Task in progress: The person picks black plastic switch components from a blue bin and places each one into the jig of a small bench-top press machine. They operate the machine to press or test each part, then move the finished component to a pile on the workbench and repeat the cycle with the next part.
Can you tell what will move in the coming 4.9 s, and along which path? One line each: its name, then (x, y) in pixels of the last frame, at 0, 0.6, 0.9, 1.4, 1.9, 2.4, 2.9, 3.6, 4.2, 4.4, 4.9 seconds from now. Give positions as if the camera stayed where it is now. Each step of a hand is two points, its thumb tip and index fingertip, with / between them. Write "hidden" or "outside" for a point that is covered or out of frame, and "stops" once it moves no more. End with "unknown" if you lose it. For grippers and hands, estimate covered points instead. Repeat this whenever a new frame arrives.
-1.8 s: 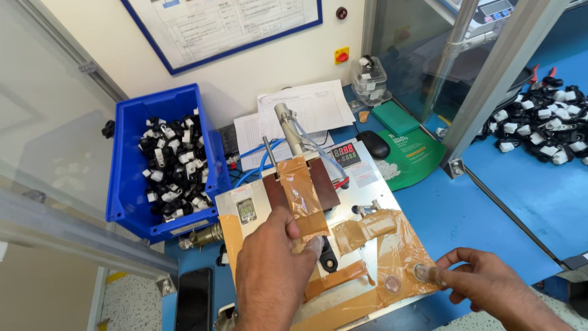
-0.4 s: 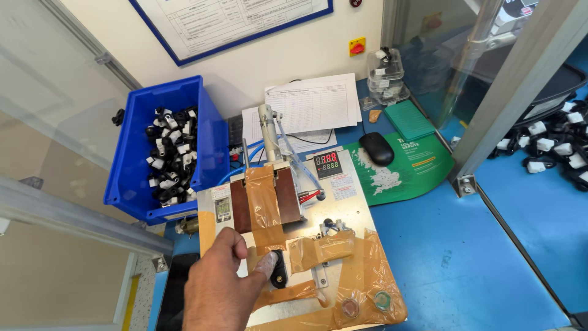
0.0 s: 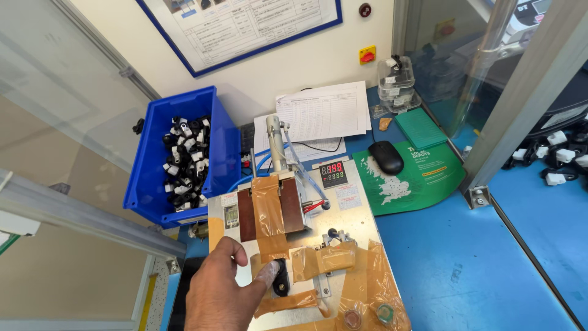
black plastic switch component: (280, 279) (285, 276) (289, 275) (292, 270) (298, 271) (301, 270) (260, 277) (204, 286) hidden hidden hidden
black plastic switch component: hidden hidden (555, 281) (443, 319) (437, 304) (434, 328) outside (294, 275) (287, 277) stops
left hand: (274, 269)/(243, 268) (281, 263)/(252, 257) (282, 265)/(271, 252) (291, 273)/(287, 257) (293, 270)/(290, 254) (294, 269)/(289, 255) (294, 273)/(289, 250) (193, 267)/(191, 261) (219, 286)/(208, 278) (239, 309)/(236, 285) (285, 261)/(279, 245)

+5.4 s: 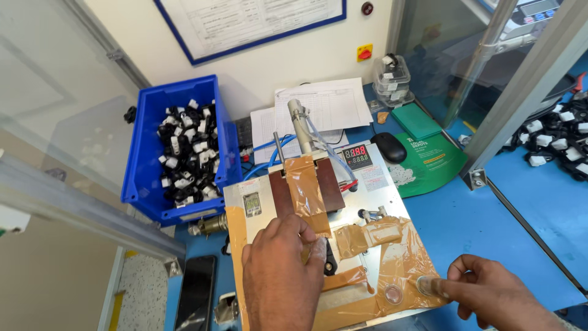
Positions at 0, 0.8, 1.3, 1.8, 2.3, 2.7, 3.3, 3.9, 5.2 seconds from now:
black plastic switch component: (329, 259) (325, 259) (322, 259) (321, 257) (328, 257) (330, 257) (333, 257) (321, 267) (313, 260)
black plastic switch component: hidden hidden hidden hidden (464, 283) (451, 276) (453, 303) (365, 293) outside
left hand: (322, 247)/(308, 239) (321, 247)/(298, 240) (313, 252)/(295, 243) (311, 256)/(297, 243) (323, 253)/(315, 246) (326, 249)/(319, 247) (330, 260)/(321, 243) (307, 222)/(299, 211) (254, 287)/(280, 306)
right hand: (433, 286)/(455, 288) (482, 259)/(507, 274) unknown

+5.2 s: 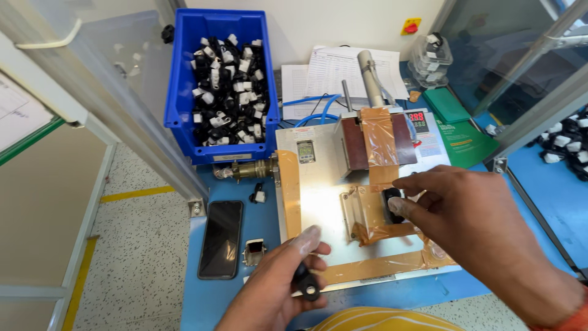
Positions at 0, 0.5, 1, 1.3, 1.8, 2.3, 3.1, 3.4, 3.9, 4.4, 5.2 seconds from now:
black plastic switch component: (393, 205) (397, 196) (241, 55) hidden hidden hidden hidden hidden hidden hidden hidden
black plastic switch component: (306, 281) (271, 287) (268, 267) (323, 230) (365, 224) (394, 203) (388, 205) (389, 205) (399, 203) (394, 207) (379, 210)
left hand: (312, 228)/(329, 250) (280, 235)/(293, 257) (270, 212)/(290, 233) (315, 178)/(350, 185) (320, 168)/(364, 152) (314, 276)/(292, 264) (293, 247)/(275, 225) (194, 226)/(279, 191) (373, 227)/(338, 181) (384, 200)/(345, 157) (373, 204)/(322, 161)
right hand: (399, 207)/(409, 192) (401, 190)/(406, 182) (308, 102)/(318, 73) (360, 247)/(357, 221) (390, 239)/(384, 201) (409, 209)/(422, 198) (392, 205)/(405, 195) (388, 202)/(400, 190) (464, 234)/(477, 221) (453, 252)/(458, 258) (438, 254)/(449, 251)

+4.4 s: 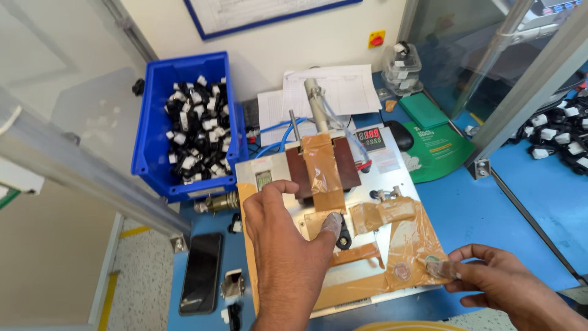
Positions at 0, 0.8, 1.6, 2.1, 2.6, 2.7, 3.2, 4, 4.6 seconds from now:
black plastic switch component: (342, 233) (336, 234) (328, 238) (327, 237) (332, 234) (336, 232) (344, 230) (350, 233) (289, 241)
black plastic switch component: hidden hidden hidden hidden hidden (505, 212) (466, 258) (494, 250) (412, 268)
left hand: (334, 225)/(291, 187) (332, 227)/(278, 190) (323, 237)/(262, 196) (318, 236)/(269, 206) (325, 231)/(312, 212) (330, 230)/(320, 212) (338, 230)/(331, 213) (343, 236)/(334, 212) (338, 210)/(334, 188)
right hand: (442, 265)/(452, 271) (426, 268)/(442, 263) (483, 222)/(492, 227) unknown

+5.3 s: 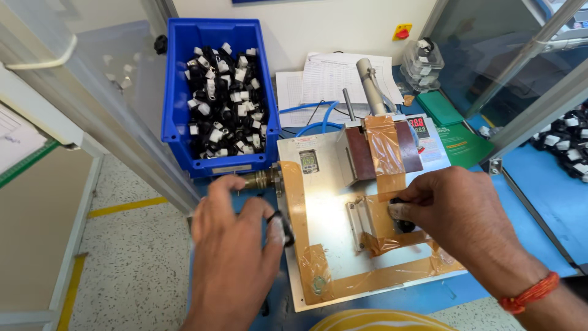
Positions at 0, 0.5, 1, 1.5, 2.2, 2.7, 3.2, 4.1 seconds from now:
black plastic switch component: (401, 214) (401, 214) (401, 214) (400, 217) (386, 219) (387, 219) (396, 216) (401, 216)
left hand: (275, 225)/(265, 219) (218, 69)/(188, 41) (339, 250)/(332, 227) (395, 200)/(368, 195) (379, 211)/(350, 213) (376, 209)/(353, 215) (384, 206)/(363, 203) (398, 212)/(387, 194)
right hand: (393, 210)/(408, 203) (454, 236)/(479, 226) (477, 251)/(477, 255) (451, 252)/(458, 252) (450, 250)/(454, 243) (504, 186)/(516, 187) unknown

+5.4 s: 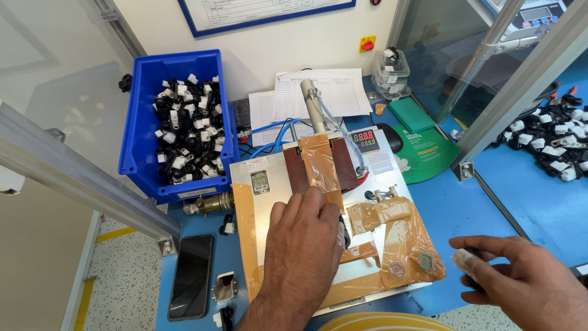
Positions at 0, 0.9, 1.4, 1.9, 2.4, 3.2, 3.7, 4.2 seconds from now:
black plastic switch component: (345, 233) (222, 188) (142, 68) hidden hidden hidden hidden hidden
black plastic switch component: (471, 257) (342, 232) (340, 230) (340, 231) (339, 235) (337, 234) stops
left hand: (337, 236)/(330, 222) (218, 192)/(200, 177) (161, 78)/(100, 43) (303, 257)/(287, 234) (336, 228)/(308, 223) (334, 225)/(304, 220) (329, 227)/(292, 235) (326, 230)/(299, 228)
right hand: (457, 255)/(456, 250) (337, 224)/(352, 219) (344, 227)/(362, 217) (449, 265)/(455, 271) (426, 261)/(443, 273) (420, 268)/(438, 268) (464, 237)/(482, 244) (455, 159)/(470, 144)

